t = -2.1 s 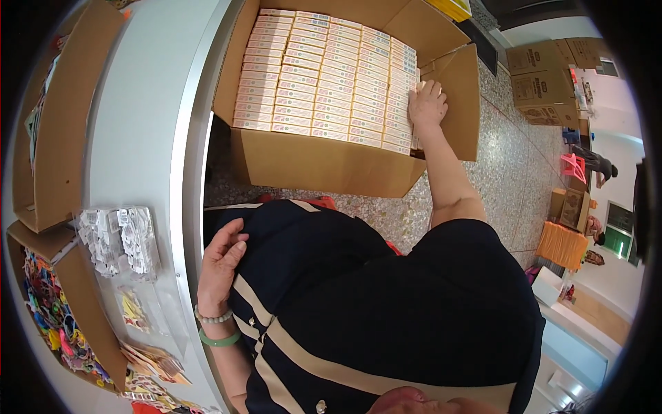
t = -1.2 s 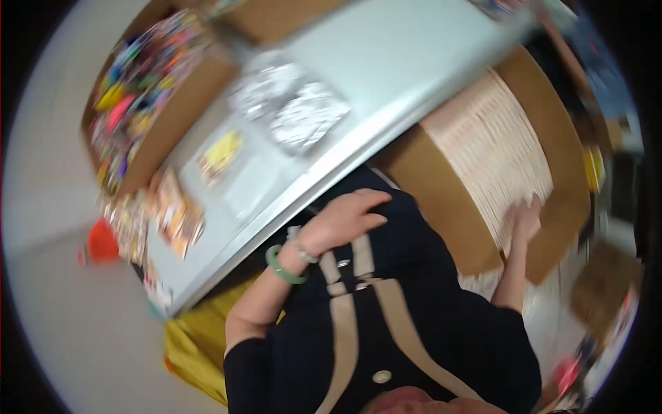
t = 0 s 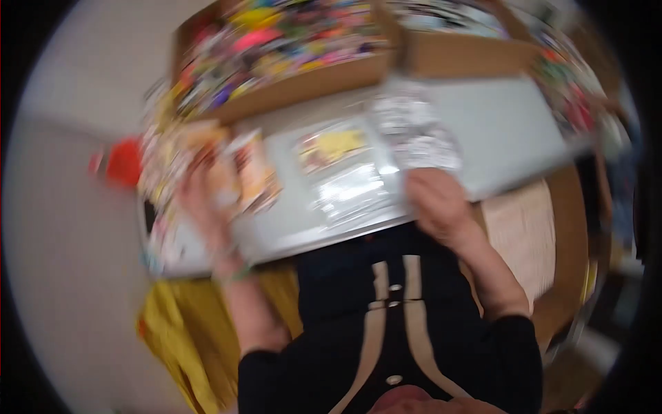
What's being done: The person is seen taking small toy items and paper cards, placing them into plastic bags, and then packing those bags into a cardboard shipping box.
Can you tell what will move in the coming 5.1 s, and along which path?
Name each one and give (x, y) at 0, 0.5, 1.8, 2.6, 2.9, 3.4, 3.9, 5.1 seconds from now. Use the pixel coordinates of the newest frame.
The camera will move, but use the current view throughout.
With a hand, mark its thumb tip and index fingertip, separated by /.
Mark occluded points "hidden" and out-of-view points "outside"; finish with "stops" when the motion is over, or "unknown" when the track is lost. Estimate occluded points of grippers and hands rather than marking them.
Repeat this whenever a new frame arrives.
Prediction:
orange printed toy carton: (212, 160) (411, 211) (484, 232) (467, 234) (481, 231) (468, 233) (465, 233) (458, 248)
left hand: (207, 177)/(201, 168) (394, 242)/(408, 196) (498, 224)/(502, 228) (489, 230)/(488, 220) (502, 218)/(497, 208) (490, 232)/(489, 220) (475, 224)/(478, 199) (482, 219)/(480, 215)
right hand: (421, 194)/(411, 184) (443, 218)/(442, 212) (502, 234)/(497, 224) (479, 248)/(482, 246) (505, 244)/(508, 233) (478, 238)/(479, 228) (481, 243)/(499, 222) (483, 244)/(489, 239)

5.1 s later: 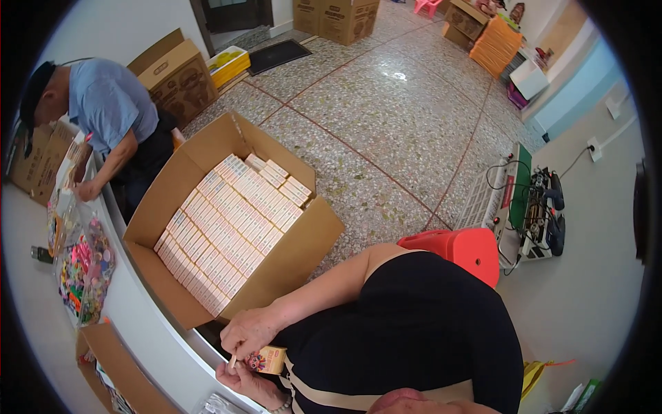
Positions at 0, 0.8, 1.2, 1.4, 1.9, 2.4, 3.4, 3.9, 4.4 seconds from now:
orange printed toy carton: (264, 360) (277, 371) (291, 387) (278, 403) (191, 386) (187, 409) outside outside outside
left hand: (231, 364)/(230, 362) (273, 372)/(253, 369) (284, 394)/(273, 393) outside outside outside outside outside outside
right hand: (246, 360)/(239, 351) (257, 361)/(255, 365) (276, 379)/(268, 388) (277, 393)/(258, 396) (184, 390)/(171, 382) (180, 411)/(167, 405) outside outside (191, 337)/(192, 334)

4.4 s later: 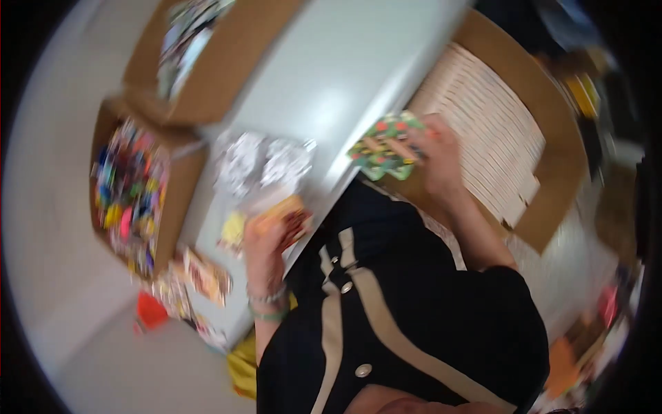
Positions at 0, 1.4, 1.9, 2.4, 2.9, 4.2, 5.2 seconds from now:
orange printed toy carton: (283, 218) (249, 251) (233, 247) (235, 249) (235, 250) (221, 266) (201, 251)
green picture card: (385, 153) (230, 247) (216, 226) (210, 236) (226, 240) (211, 263) hidden
green picture card: (394, 138) (221, 238) (159, 76) hidden hidden hidden hidden
left hand: (281, 223)/(288, 204) (251, 261)/(253, 233) (226, 251)/(228, 227) (229, 252)/(229, 230) (234, 255)/(234, 236) (214, 273)/(214, 256) (192, 255)/(189, 237)
right hand: (410, 133)/(408, 130) (221, 234)/(217, 228) (160, 73)/(159, 54) (213, 227)/(207, 222) (224, 240)/(212, 237) (185, 174)/(186, 166) (160, 188)/(160, 183)

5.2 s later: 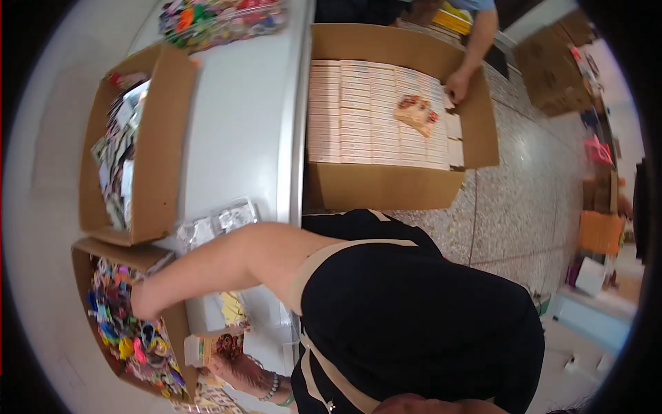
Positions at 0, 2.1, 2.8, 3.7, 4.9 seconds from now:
orange printed toy carton: (217, 348) (226, 354) (227, 342) (232, 333) (229, 341)
green picture card: hidden (223, 353) (222, 340) (227, 329) (226, 341)
pink toy brush: hidden (195, 337) (202, 327) (226, 343) (229, 337)
left hand: (211, 353)/(201, 341) (235, 358)/(217, 348) (232, 350)/(220, 334) (243, 340)/(227, 327) (239, 348)/(222, 334)
right hand: (157, 313)/(154, 310) (197, 332)/(193, 335) (201, 325)/(176, 316) (224, 325)/(213, 335) (226, 327)/(217, 340)

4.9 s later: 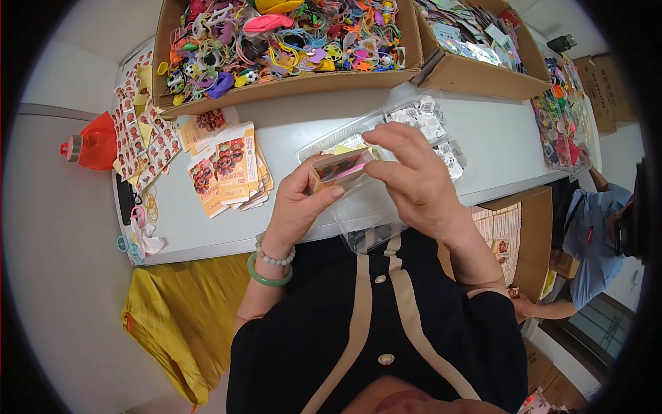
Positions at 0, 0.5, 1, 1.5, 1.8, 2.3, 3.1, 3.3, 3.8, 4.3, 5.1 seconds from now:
orange printed toy carton: (341, 171) (313, 162) (315, 159) (320, 160) (328, 158) (325, 159) (344, 182) (332, 175) (349, 152) (302, 143) (325, 163)
green picture card: (339, 166) (308, 158) (312, 154) (317, 153) (325, 151) (322, 151) (343, 177) (327, 173) (351, 145) (299, 134) (323, 159)
pink toy brush: (350, 171) (331, 153) (331, 151) (335, 150) (345, 148) (340, 148) (360, 183) (347, 180) (364, 153) (326, 139) (340, 170)
blue cord necklace with orange pendant: hidden hidden (372, 38) (379, 22) (390, 27) (391, 32) (347, 132) (345, 84) (350, 91) (349, 136) (333, 127)
left hand: (342, 188)/(340, 157) (317, 176)/(314, 151) (317, 170)/(315, 147) (321, 174)/(322, 148) (329, 171)/(330, 144) (326, 171)/(327, 144) (340, 195)/(350, 168) (325, 197)/(342, 165) (346, 172)/(353, 135) (304, 162)/(310, 113) (320, 175)/(334, 139)
right hand: (391, 176)/(377, 166) (394, 92)/(378, 77) (377, 37)/(377, 34) (385, 28)/(387, 35) (402, 18)/(395, 22) (396, 19)/(393, 24) (369, 51)/(359, 63) (373, 32)/(363, 45) (355, 51)/(350, 61) (358, 141)/(344, 120) (340, 150)/(320, 131)

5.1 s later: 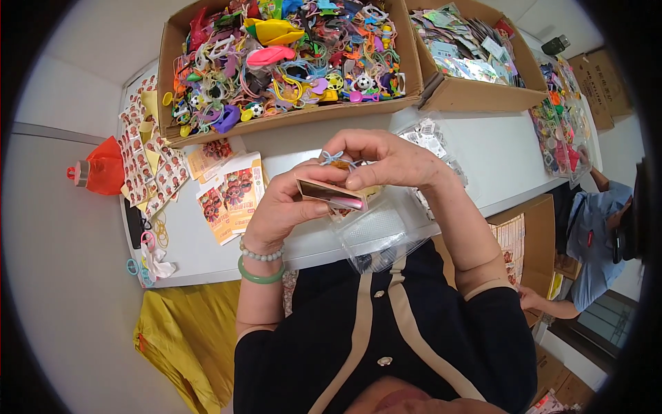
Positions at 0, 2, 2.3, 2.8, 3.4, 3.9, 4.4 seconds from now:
orange printed toy carton: (331, 197) (337, 190) (347, 190) (350, 191) (349, 186) (328, 191) (354, 201)
green picture card: (329, 193) hidden (341, 177) (347, 179) (344, 177) hidden hidden
blue cord necklace with orange pendant: (337, 160) (352, 160) (347, 167) (358, 194) (354, 176) hidden hidden
left hand: (328, 209)/(339, 172) (349, 199)/(350, 178) (346, 198)/(346, 173) (354, 202)/(357, 175) (356, 202)/(357, 174) (345, 206)/(343, 182) (373, 218)/(374, 191)
right hand: (345, 184)/(325, 164) (364, 186)/(347, 176) (366, 182)/(356, 173) (374, 178)/(357, 164) (369, 176)/(367, 167) (348, 215)/(345, 204) (381, 219)/(376, 211)

